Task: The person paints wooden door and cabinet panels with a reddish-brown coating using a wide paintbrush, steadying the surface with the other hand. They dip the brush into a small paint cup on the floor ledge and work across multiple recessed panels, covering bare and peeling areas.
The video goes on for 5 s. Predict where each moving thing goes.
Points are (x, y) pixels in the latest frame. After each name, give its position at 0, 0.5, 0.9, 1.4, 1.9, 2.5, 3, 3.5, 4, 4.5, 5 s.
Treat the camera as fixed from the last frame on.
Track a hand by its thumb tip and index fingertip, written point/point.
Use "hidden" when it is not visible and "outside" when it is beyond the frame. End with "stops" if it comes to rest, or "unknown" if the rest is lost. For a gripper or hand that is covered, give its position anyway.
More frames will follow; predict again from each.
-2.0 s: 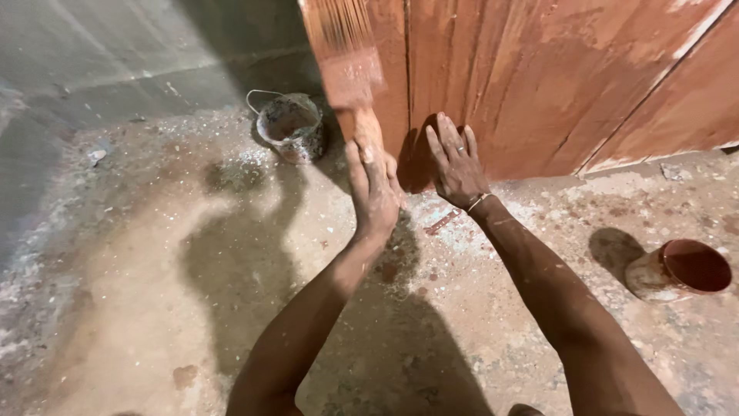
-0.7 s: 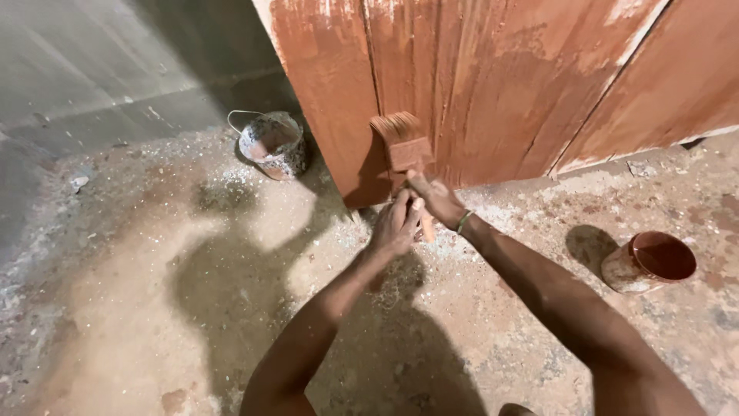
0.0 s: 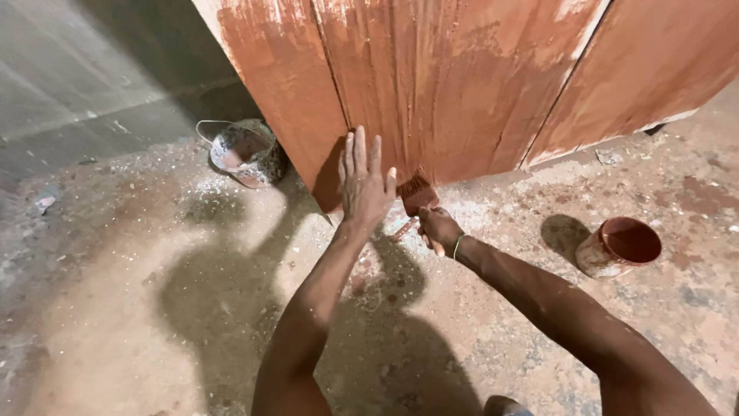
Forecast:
wide paintbrush with wooden handle: (421, 205) (426, 118) (421, 165) (430, 100) (477, 151) (585, 76) (346, 170) (399, 179) (412, 223) (428, 94) (421, 143)
left hand: (392, 169)/(372, 132) (387, 168)/(363, 131) (386, 169)/(363, 132) (391, 171)/(368, 135) (386, 169)/(364, 135) (379, 167)/(359, 129) (318, 140)/(290, 107) (336, 146)/(310, 113) (380, 154)/(359, 117) (374, 150)/(356, 116) (374, 151)/(355, 116)
right hand: (421, 205)/(415, 216) (430, 137)/(429, 143) (428, 175)/(427, 173) (437, 129)/(436, 127) (482, 167)/(481, 166) (540, 77)/(541, 66) (329, 180)/(335, 172) (392, 204)/(382, 202) (415, 227)/(410, 235) (432, 146)/(446, 107) (433, 174)/(435, 137)

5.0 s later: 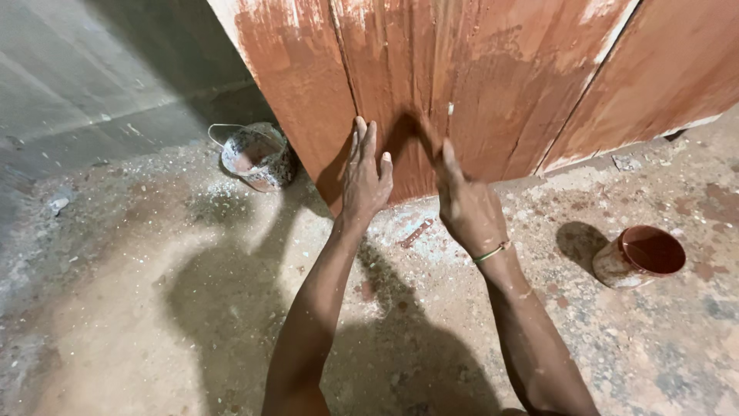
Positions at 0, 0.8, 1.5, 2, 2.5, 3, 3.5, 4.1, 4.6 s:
wide paintbrush with wooden handle: (435, 148) (448, 115) (473, 103) (445, 194) (471, 133) (528, 139) (371, 215) (403, 165) (548, 147)
left hand: (386, 155)/(367, 121) (389, 154)/(369, 120) (389, 155)/(368, 120) (387, 151)/(367, 118) (373, 141)/(355, 118) (364, 133)/(348, 110) (367, 130)/(353, 106) stops
right hand: (446, 179)/(449, 143) (464, 164)/(468, 123) (486, 162)/(488, 129) (457, 200)/(454, 188) (460, 163)/(478, 141) (505, 164)/(527, 153) (379, 234)/(374, 207) (413, 203)/(416, 179) (521, 172)/(549, 161)

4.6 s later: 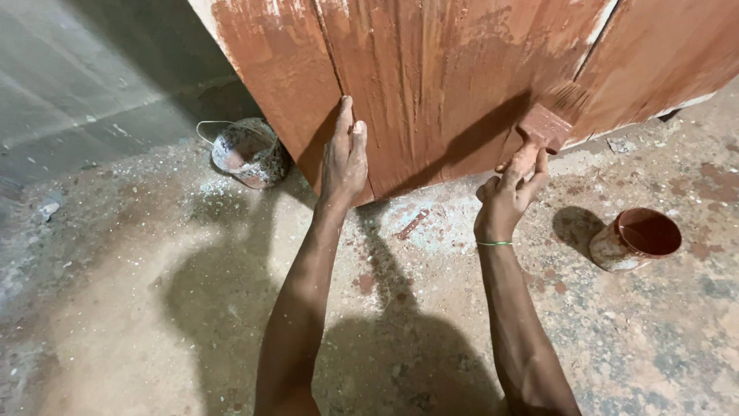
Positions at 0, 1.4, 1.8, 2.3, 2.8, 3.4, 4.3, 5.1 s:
wide paintbrush with wooden handle: (542, 132) (363, 184) (352, 177) (354, 143) (375, 225) (360, 216) (367, 227) (370, 235)
left hand: (362, 120)/(345, 96) (315, 171)/(317, 158) (308, 173)/(322, 160) (308, 175)/(319, 164) (304, 171)/(319, 159) stops
right hand: (515, 159)/(543, 147) (377, 211)/(371, 190) (357, 216)/(351, 186) (361, 202)/(359, 179) (369, 240)/(366, 233) (366, 239)/(363, 230) (367, 242)/(363, 244) (369, 246)/(367, 254)

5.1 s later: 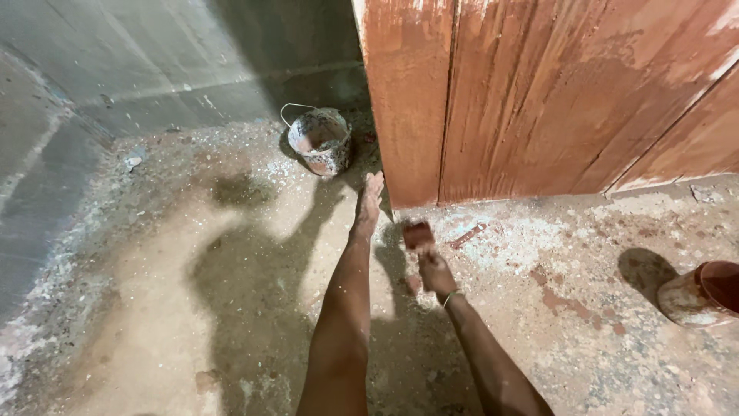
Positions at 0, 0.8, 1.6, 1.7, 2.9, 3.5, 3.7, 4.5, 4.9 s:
wide paintbrush with wooden handle: (419, 239) (439, 229) (449, 229) (456, 177) (416, 168) (420, 122) (407, 194) (415, 206) (429, 120)
right hand: (417, 249)/(412, 257) (436, 242)/(434, 238) (444, 243)/(440, 246) (455, 215)/(452, 200) (415, 213)/(413, 195) (417, 188)/(418, 163) (407, 229)/(403, 217) (413, 241)/(418, 219) (428, 184)/(429, 164)

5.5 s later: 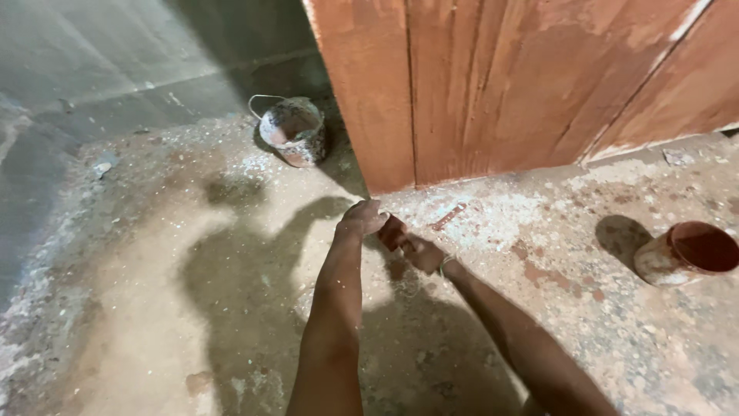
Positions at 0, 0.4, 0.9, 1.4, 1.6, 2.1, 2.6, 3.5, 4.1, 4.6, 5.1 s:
wide paintbrush with wooden handle: (394, 236) (512, 191) (725, 241) (674, 258) (663, 263) (654, 247) outside hidden hidden hidden hidden
small cup of reddish-brown paint: (686, 254) (686, 254) (686, 254) (670, 258) (665, 258) (662, 234) outside hidden hidden hidden hidden
left hand: (391, 212)/(383, 198) (428, 222)/(427, 209) (521, 265)/(529, 259) (631, 263)/(616, 259) (619, 269)/(611, 256) (590, 249)/(592, 238) outside unknown
right hand: (397, 252)/(394, 238) (528, 189)/(524, 182) outside (686, 259)/(686, 258) (669, 272)/(669, 269) (654, 263)/(652, 252) outside unknown

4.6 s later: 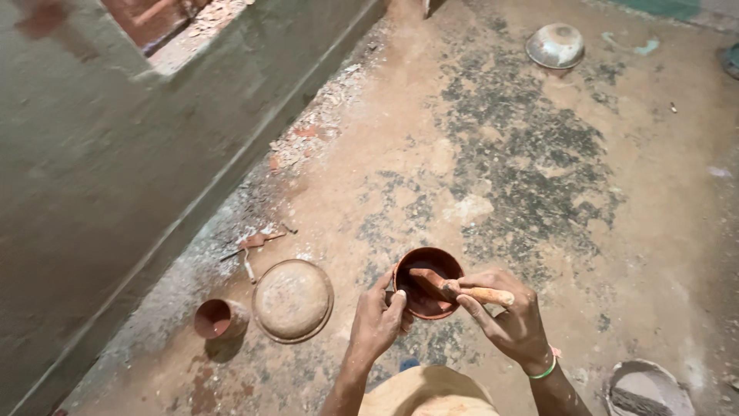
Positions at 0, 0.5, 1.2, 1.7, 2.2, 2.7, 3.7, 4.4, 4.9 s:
wide paintbrush with wooden handle: (446, 288) (452, 232) (391, 89) (341, 25) (248, 12) outside outside outside outside
small cup of reddish-brown paint: (428, 283) (439, 230) (377, 96) (322, 28) (241, 44) (168, 55) (160, 61) (158, 31) (158, 31)
left hand: (400, 293)/(402, 264) (410, 241)/(414, 224) (359, 114)/(358, 105) (314, 49)/(303, 45) (233, 58)/(222, 56) (168, 65)/(151, 69) (143, 66)/(154, 77) outside outside
right hand: (461, 298)/(458, 286) (463, 237)/(461, 231) (410, 91)/(407, 83) (359, 14)/(359, 15) outside/(255, 1) outside outside outside outside

